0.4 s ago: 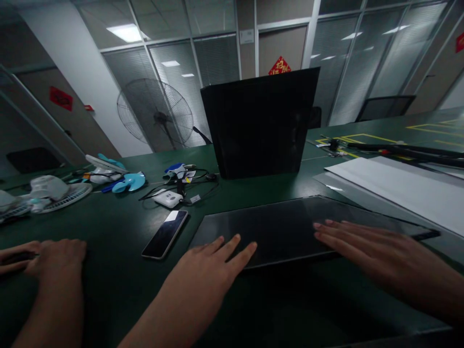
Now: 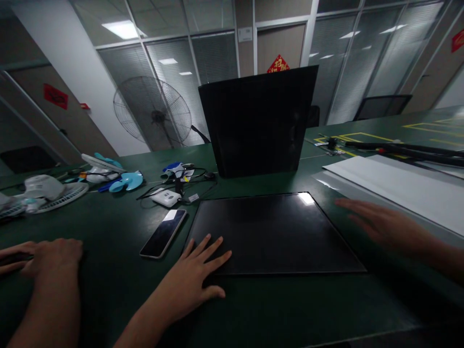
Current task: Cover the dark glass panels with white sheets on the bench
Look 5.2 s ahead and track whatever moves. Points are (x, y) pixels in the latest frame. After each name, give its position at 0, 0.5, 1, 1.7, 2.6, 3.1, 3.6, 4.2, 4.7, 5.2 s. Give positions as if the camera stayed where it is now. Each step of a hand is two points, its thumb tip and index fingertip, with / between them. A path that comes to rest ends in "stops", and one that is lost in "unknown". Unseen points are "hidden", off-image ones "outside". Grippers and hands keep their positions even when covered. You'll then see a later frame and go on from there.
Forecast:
dark glass panel: (265, 232) (268, 221) stops
glossy translucent sheet: (406, 191) (403, 194) (343, 211) (265, 224) (270, 220) (270, 220) (270, 220) hidden hidden hidden
frosted translucent sheet: hidden hidden (397, 188) (397, 188) (397, 188) (398, 185) (313, 211) (269, 220) stops
opaque white sheet: (277, 217) (277, 217) (277, 217) (277, 217) (277, 217) (277, 217) (277, 217) (277, 217) (395, 184) (356, 195)
left hand: (219, 285)/(233, 252) (235, 265)/(240, 242) (232, 258)/(235, 232) (186, 230)/(193, 214) (213, 242)/(215, 231) (220, 247)/(214, 231) (214, 239)/(211, 229) (212, 245)/(213, 233) stops
right hand: (357, 221)/(340, 208) (381, 218)/(375, 210) (356, 237)/(345, 219) (286, 256)/(271, 242) (384, 193)/(408, 186) (408, 206)/(412, 204) (327, 244)/(298, 227) (292, 247)/(277, 229) (402, 204)/(413, 203) unknown

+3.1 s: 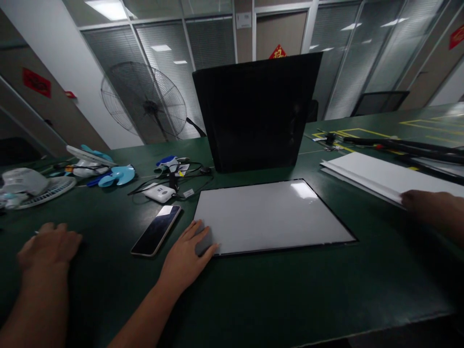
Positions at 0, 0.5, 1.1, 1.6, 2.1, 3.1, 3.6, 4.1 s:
frosted translucent sheet: (399, 181) (313, 208) (266, 217) (267, 217) (267, 217) hidden hidden hidden
opaque white sheet: hidden (392, 185) (392, 185) (393, 180) (355, 190) (266, 215) stops
matte grey-white sheet: hidden hidden hidden hidden (373, 182) (373, 182) (374, 193) (374, 202)
left hand: (215, 245)/(208, 229) (208, 237)/(205, 226) (207, 244)/(208, 231) (207, 242)/(208, 231) (207, 242)/(209, 231) (202, 243)/(198, 222) (205, 242)/(207, 228) (205, 243)/(207, 228)
right hand: (405, 202)/(408, 200) (324, 240)/(296, 224) (289, 245)/(275, 226) (399, 200)/(408, 199) unknown

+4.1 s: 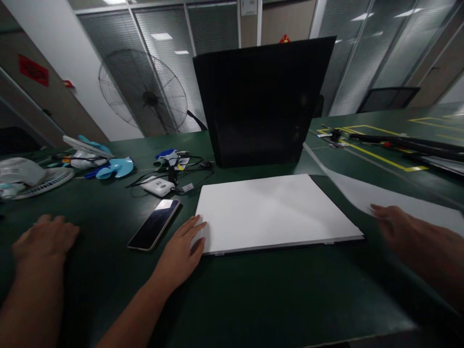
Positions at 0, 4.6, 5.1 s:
dark glass panel: (270, 214) (413, 165) (441, 163)
left hand: (204, 239)/(207, 224) (321, 195)/(335, 184) (329, 172)/(355, 155)

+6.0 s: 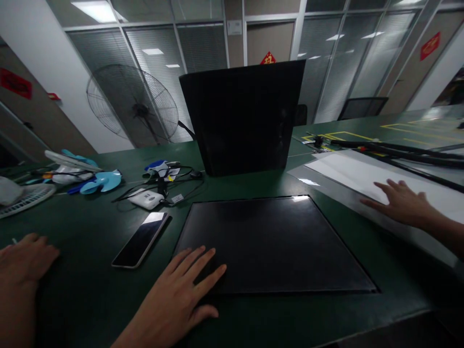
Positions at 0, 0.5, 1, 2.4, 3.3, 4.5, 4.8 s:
opaque white sheet: hidden hidden (392, 193) (395, 188) hidden (258, 236) (258, 236)
matte grey-white sheet: (388, 190) (377, 199) (360, 213) (257, 237) (257, 237) hidden hidden
left hand: (213, 306)/(226, 267) (223, 287)/(232, 256) (215, 280)/(223, 245) (210, 286)/(212, 248) (213, 284)/(197, 234) (207, 290)/(207, 250) (207, 286)/(206, 252)

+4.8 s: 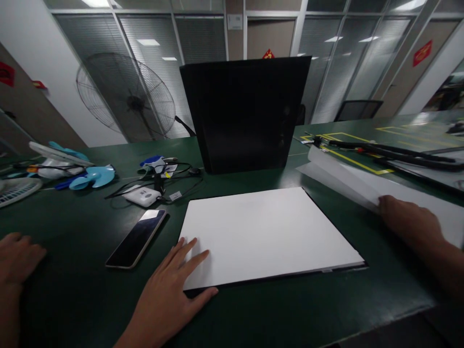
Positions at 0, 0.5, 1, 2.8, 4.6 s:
glossy translucent sheet: hidden (385, 199) (385, 199) hidden (256, 239)
frosted translucent sheet: (381, 191) (313, 214) (260, 231) (259, 234) hidden
left hand: (209, 286)/(207, 251) (209, 286)/(198, 243) (205, 281)/(175, 242) (205, 291)/(204, 254) (202, 292)/(200, 252)
right hand: (377, 203)/(380, 204) (324, 256)/(297, 241) (297, 269)/(275, 250) unknown

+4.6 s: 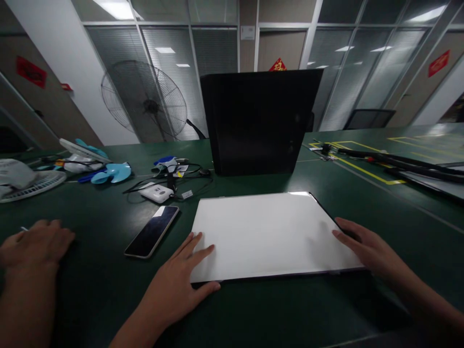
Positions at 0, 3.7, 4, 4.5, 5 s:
dark glass panel: (270, 235) (263, 217) stops
glossy translucent sheet: (270, 234) (353, 179) (347, 180) (320, 189) (270, 213)
left hand: (213, 284)/(212, 247) (225, 227)/(225, 210) (218, 221)/(221, 212) (217, 216)/(219, 210) (206, 206)/(205, 199)

